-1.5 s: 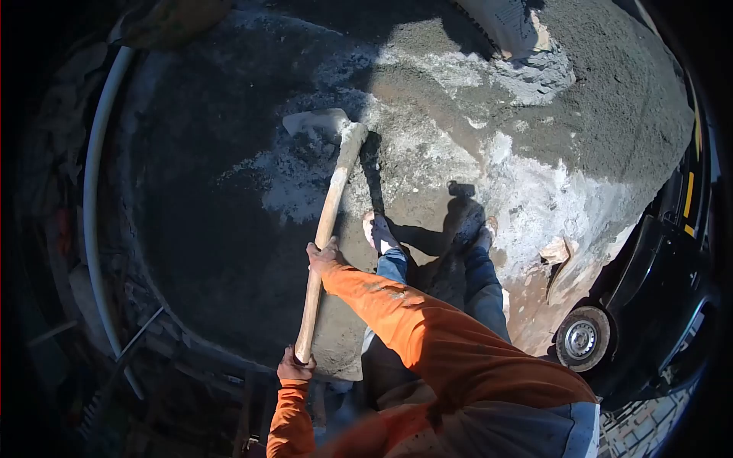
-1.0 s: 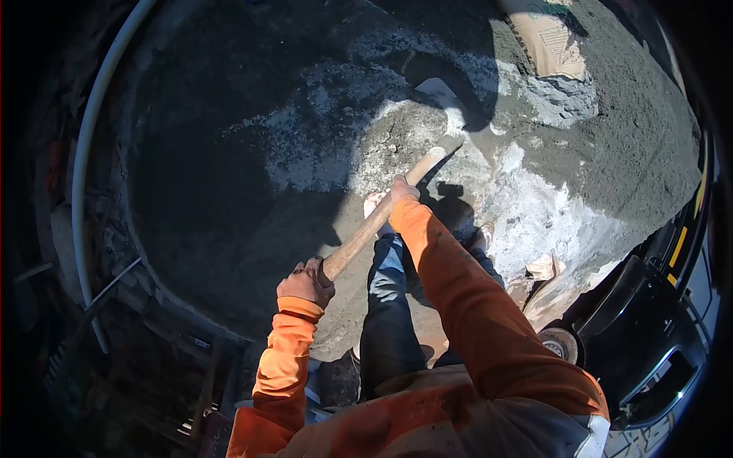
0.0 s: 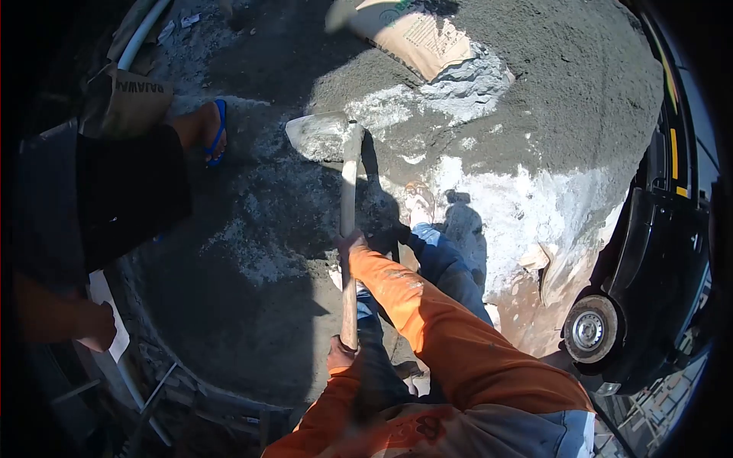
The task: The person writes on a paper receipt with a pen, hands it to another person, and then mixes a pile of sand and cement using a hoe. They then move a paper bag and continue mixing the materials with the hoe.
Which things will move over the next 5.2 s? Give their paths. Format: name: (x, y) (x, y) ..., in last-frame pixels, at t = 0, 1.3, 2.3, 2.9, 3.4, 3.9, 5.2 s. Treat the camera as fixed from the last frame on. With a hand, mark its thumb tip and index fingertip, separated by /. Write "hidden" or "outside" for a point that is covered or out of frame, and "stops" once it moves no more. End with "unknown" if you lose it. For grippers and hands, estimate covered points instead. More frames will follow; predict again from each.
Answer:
wooden-handled hoe: (348, 206) (361, 221) (481, 169) (398, 207) (350, 252) (444, 216) (372, 189)
left hand: (358, 345)/(341, 340) (313, 341)/(292, 316) (420, 224)/(416, 213) (344, 329)/(328, 308) (303, 370)/(295, 367) (396, 270)/(390, 248) (346, 299)/(331, 288)
right hand: (335, 236)/(351, 233) (352, 202)/(353, 205) (486, 151)/(480, 154) (379, 202)/(377, 207) (333, 265)/(333, 271) (443, 195)/(440, 197) (368, 168)/(371, 178)

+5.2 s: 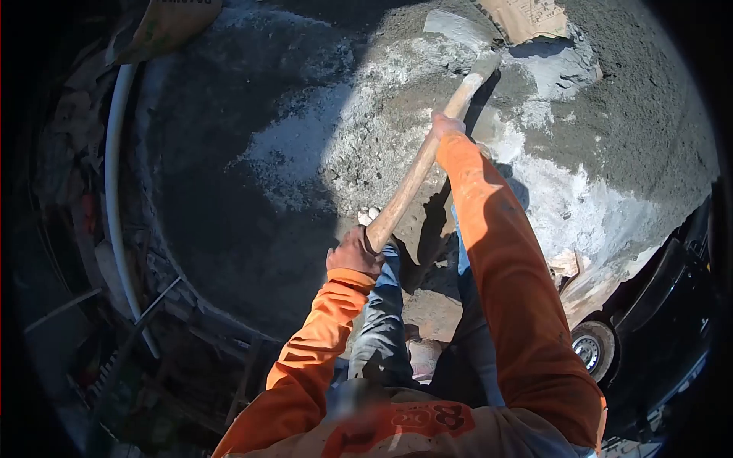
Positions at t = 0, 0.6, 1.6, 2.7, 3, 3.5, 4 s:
wooden-handled hoe: (434, 137) (338, 216) (325, 211) (318, 250) (259, 218) (292, 219) (269, 226)
left hand: (373, 255)/(360, 238) (327, 342)/(317, 335) (343, 341)/(336, 334) (330, 357)/(327, 348) (291, 308)/(286, 302) (317, 335)/(314, 325) (269, 312)/(267, 303)
right hand: (432, 113)/(433, 125) (322, 237)/(338, 228) (327, 208)/(334, 206) (297, 277)/(306, 272) (251, 206)/(264, 198) (285, 253)/(293, 249) (276, 207)/(284, 213)

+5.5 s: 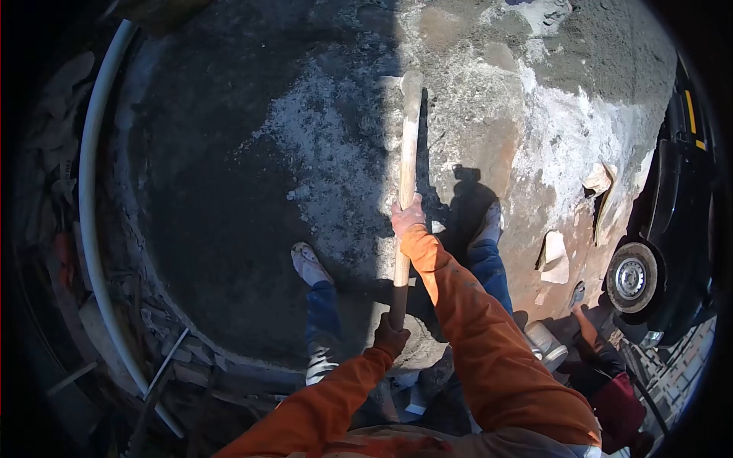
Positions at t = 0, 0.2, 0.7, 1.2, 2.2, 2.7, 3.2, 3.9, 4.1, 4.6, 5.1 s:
wooden-handled hoe: (408, 181) (405, 232) (465, 145) (470, 249) (342, 138) (345, 211) (347, 191) (350, 287) (392, 275) (393, 176) (428, 265)
left hand: (406, 331)/(395, 317) (410, 375)/(405, 341) (440, 273)/(427, 261) (413, 381)/(411, 365) (269, 220)/(264, 200) (338, 345)/(322, 337) (348, 337)/(332, 324) (285, 283)/(280, 282) (336, 349)/(324, 338) (386, 311)/(369, 297) (363, 390)/(355, 370)
right hand: (393, 206)/(412, 197) (395, 278)/(407, 277) (451, 147)/(461, 154) (450, 276)/(452, 280) (356, 111)/(352, 117) (337, 216)/(338, 225) (331, 208)/(335, 213) (337, 307)/(346, 301) (373, 293)/(383, 287) (383, 169)/(387, 176) (409, 272)/(411, 276)

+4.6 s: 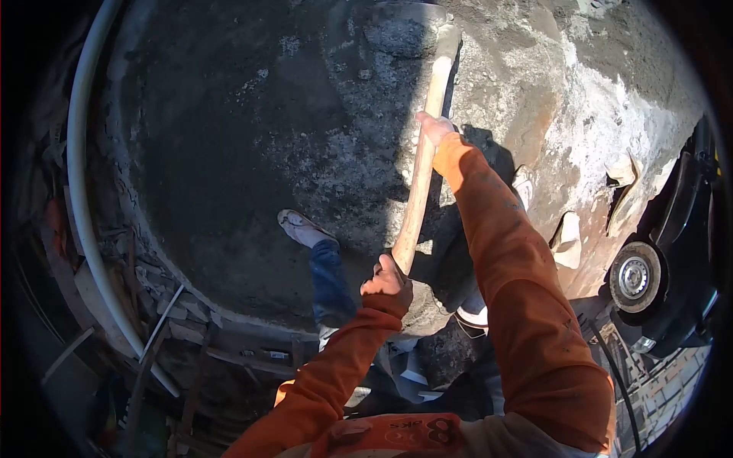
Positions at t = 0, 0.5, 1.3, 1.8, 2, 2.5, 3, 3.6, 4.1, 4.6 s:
wooden-handled hoe: (429, 126) (462, 236) (428, 307) (477, 257) (426, 273) (391, 330) (546, 153) (459, 276) (416, 343) (448, 241)
left hand: (406, 284)/(387, 266) (374, 375)/(367, 352) (347, 428)/(335, 403) (412, 365)/(398, 344) (394, 398)/(378, 383) (316, 425)/(311, 400) (514, 267)/(509, 246) (426, 383)/(421, 370) (373, 437)/(370, 418) (429, 334)/(422, 321)
right hand: (417, 117)/(420, 126) (440, 242)/(441, 246) (409, 301)/(409, 303) (482, 202)/(481, 210) (416, 245)/(415, 250) (388, 316)/(391, 319) (534, 137)/(547, 140) (448, 264)/(456, 260) (411, 337)/(420, 333) (436, 217)/(445, 212)

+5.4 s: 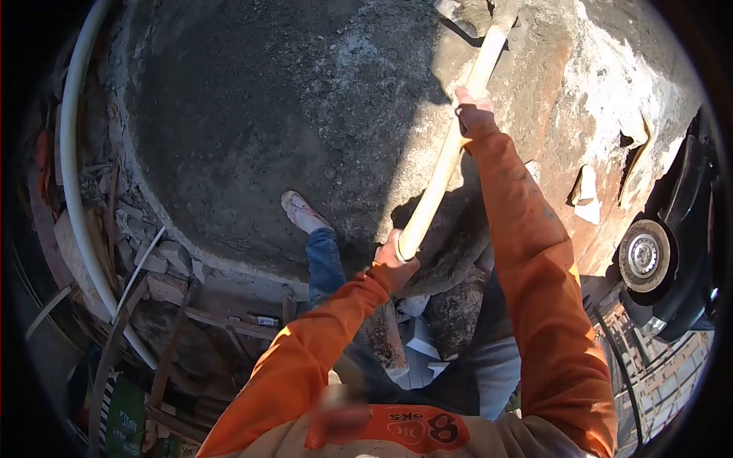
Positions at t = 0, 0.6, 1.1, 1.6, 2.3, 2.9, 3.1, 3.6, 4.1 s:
wooden-handled hoe: (465, 114) (397, 250) (403, 128) (354, 233) (505, 139) (368, 317) (420, 432) (429, 345) (614, 70)
left hand: (414, 264)/(403, 242) (355, 392)/(344, 373) (375, 265)/(363, 249) (338, 383)/(326, 365) (468, 279)/(454, 259) (240, 370)/(233, 350) (230, 360)/(219, 350) (136, 353)/(132, 333) unknown
right hand: (456, 92)/(465, 94) (386, 247)/(390, 249) (405, 90)/(407, 97) (347, 234)/(355, 236) (491, 116)/(493, 123) (346, 300)/(343, 304) (379, 455)/(362, 439) (566, 245)/(543, 237) (556, 108)/(560, 109)

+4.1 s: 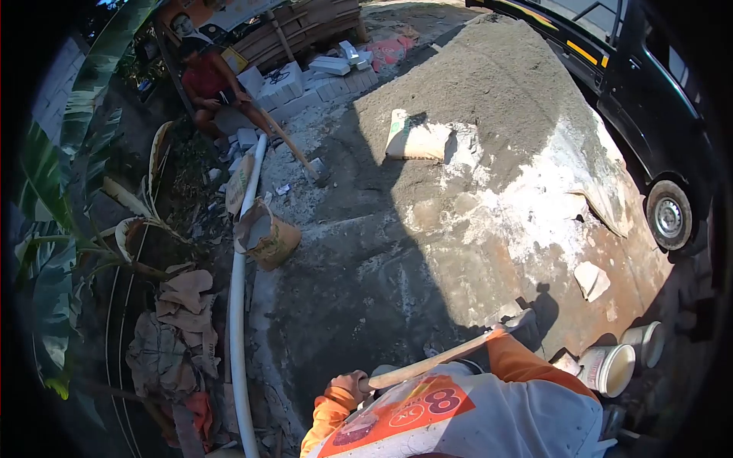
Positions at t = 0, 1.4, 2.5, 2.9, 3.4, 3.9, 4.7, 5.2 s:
wooden-handled hoe: (456, 353) (440, 111) (426, 144) (428, 131) (407, 143) (390, 152) (397, 169) (410, 157)
paper cement bag with green logo: (417, 139) (417, 139) (417, 139) (417, 139) (406, 136) (404, 141) (395, 142) (392, 146)
left hand: (372, 391)/(367, 377) (420, 175)/(417, 172) (428, 195)/(422, 193) (430, 194)/(422, 192) (417, 195)/(408, 195) (398, 200)/(390, 199) (406, 226)/(397, 225) (407, 218)/(399, 214)
right hand: (484, 333)/(490, 327) (430, 117)/(438, 117) (423, 145)/(424, 148) (419, 135)/(422, 137) (402, 145)/(404, 149) (388, 150)/(391, 155) (393, 176)/(396, 180) (406, 160)/(407, 163)

